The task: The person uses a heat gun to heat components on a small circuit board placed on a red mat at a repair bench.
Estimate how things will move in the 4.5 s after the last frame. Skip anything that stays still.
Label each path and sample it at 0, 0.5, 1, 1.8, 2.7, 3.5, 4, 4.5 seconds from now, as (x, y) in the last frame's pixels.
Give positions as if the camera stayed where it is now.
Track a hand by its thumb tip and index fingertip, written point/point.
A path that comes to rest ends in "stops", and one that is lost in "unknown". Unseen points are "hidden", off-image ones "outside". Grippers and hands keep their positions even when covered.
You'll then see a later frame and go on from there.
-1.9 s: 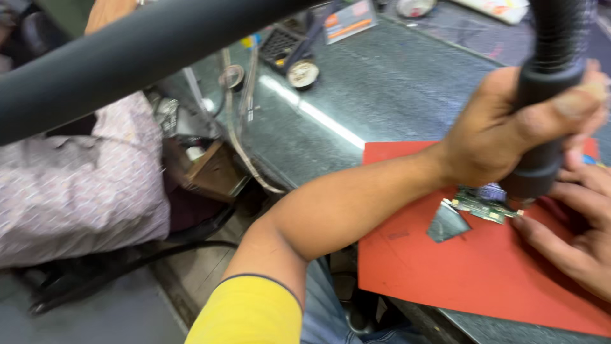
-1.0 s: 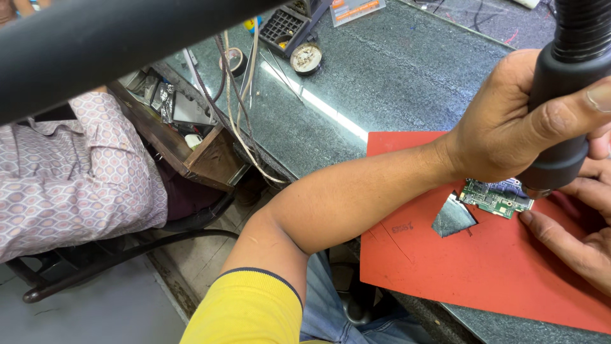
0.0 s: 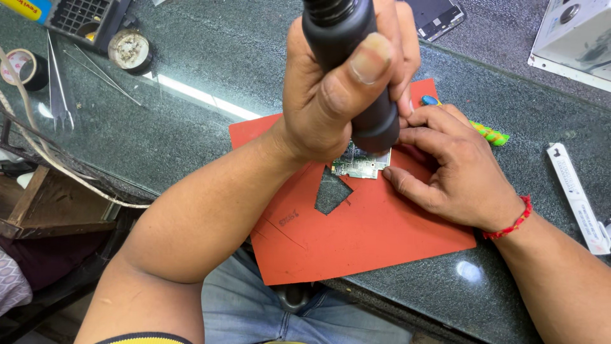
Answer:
black heat gun: (359, 76) (364, 84) (366, 86) (365, 84) (358, 81) (356, 78) (380, 116) (378, 132)
left hand: (378, 50)/(381, 82) (394, 68)/(390, 83) (399, 73)/(389, 92) (399, 84)/(388, 96) (378, 65)/(382, 97) (393, 59)/(404, 83) (359, 76)/(372, 101) (376, 85)/(386, 113)
right hand: (391, 174)/(395, 143) (392, 174)/(395, 143) (391, 174)/(393, 144) (392, 176)/(398, 150) (391, 176)/(395, 141) (393, 176)/(397, 145) (402, 182)/(405, 152) (405, 199)/(405, 169)

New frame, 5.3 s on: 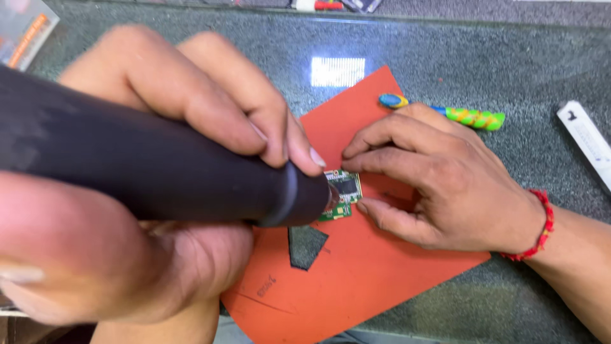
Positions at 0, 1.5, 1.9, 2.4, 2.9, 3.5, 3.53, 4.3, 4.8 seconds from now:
black heat gun: (153, 167) (254, 187) (218, 184) (235, 190) (232, 179) (232, 184) (232, 181) (251, 188) (228, 186)
right hand: (365, 207)/(358, 173) (378, 211)/(357, 171) (377, 212)/(358, 173) (375, 210)/(357, 173) (372, 207)/(355, 168) (383, 209)/(371, 172) (383, 211)/(370, 172) (381, 207)/(367, 168) (383, 209)/(363, 172)

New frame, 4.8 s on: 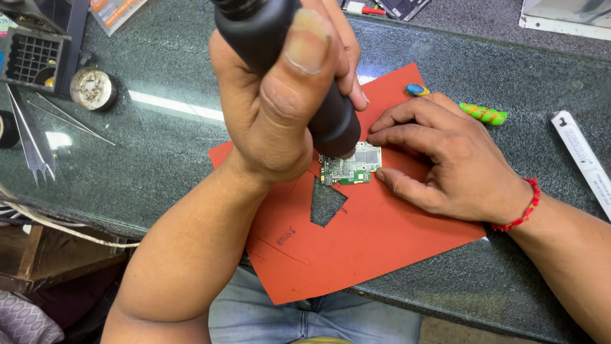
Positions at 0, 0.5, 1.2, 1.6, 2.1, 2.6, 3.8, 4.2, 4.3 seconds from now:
black heat gun: (301, 76) (307, 83) (314, 86) (310, 87) (307, 91) (308, 91) (302, 91) (444, 195) (463, 201)
left hand: (310, 43)/(326, 87) (312, 68)/(332, 86) (348, 74)/(351, 103) (342, 82)/(350, 106) (331, 91)/(348, 96) (319, 93)/(340, 89) (301, 41)/(338, 86) (538, 157)/(458, 165) (570, 171)/(476, 182)
right hand: (389, 177)/(377, 143) (389, 176)/(377, 143) (387, 177)/(378, 145) (388, 176)/(377, 143) (386, 178)/(378, 146) (387, 177)/(377, 145) (384, 177)/(374, 139) (398, 223)/(417, 137) (412, 232)/(422, 141)

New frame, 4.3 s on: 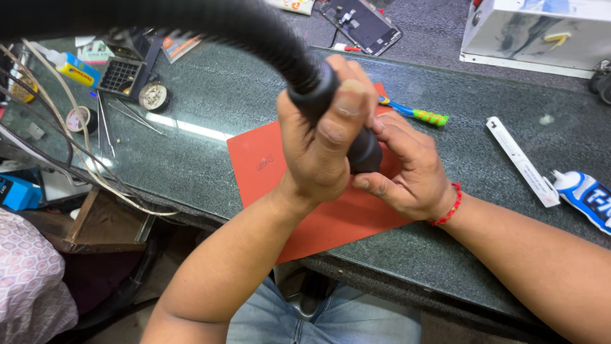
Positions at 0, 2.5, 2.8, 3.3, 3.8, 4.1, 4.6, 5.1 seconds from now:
black heat gun: (339, 118) hidden hidden hidden (360, 96) (346, 69) (347, 62) (336, 44)
right hand: (356, 188)/(365, 126) (373, 170)/(365, 156) (364, 170)/(363, 146) (376, 177)/(374, 174) (359, 164)/(358, 142) (350, 162)/(355, 129) (345, 163)/(354, 129) (348, 146)/(359, 121)

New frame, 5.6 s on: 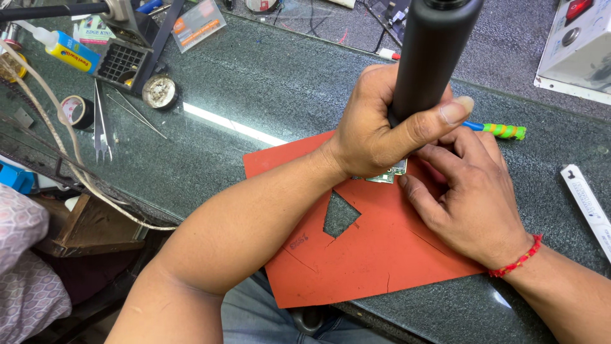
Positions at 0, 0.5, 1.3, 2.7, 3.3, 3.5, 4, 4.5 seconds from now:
black heat gun: (425, 69) (422, 71) (426, 72) (434, 78) (419, 87) (411, 81) (413, 83) (415, 83)
left hand: (458, 112)/(429, 132) (455, 113)/(431, 132) (456, 114)/(435, 133) (466, 125)/(438, 131) (464, 115)/(437, 129) (454, 103)/(429, 128) (461, 101)/(424, 133) (457, 110)/(427, 136)

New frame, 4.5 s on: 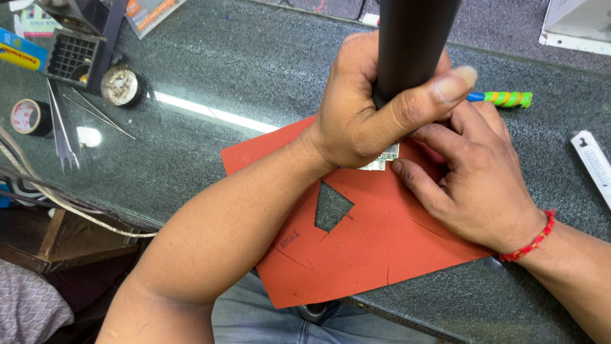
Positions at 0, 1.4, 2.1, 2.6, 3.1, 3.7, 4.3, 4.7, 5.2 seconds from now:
black heat gun: (409, 53) (402, 77) (403, 77) (404, 80) (407, 79) (387, 79) (371, 44) (344, 37) (336, 34)
left hand: (460, 83)/(425, 116) (439, 97)/(447, 85) (437, 99)/(448, 84) (432, 102)/(449, 80) (442, 99)/(454, 77) (448, 103)/(458, 86) (409, 69)/(419, 70) (401, 88)/(408, 99) (382, 73)/(390, 93)
right hand: (400, 169)/(405, 133) (399, 167)/(401, 139) (396, 167)/(399, 143) (396, 169)/(400, 144) (397, 169)/(401, 144) (387, 171)/(390, 141) (412, 193)/(420, 168) (409, 187)/(417, 153) (405, 179)/(406, 141)

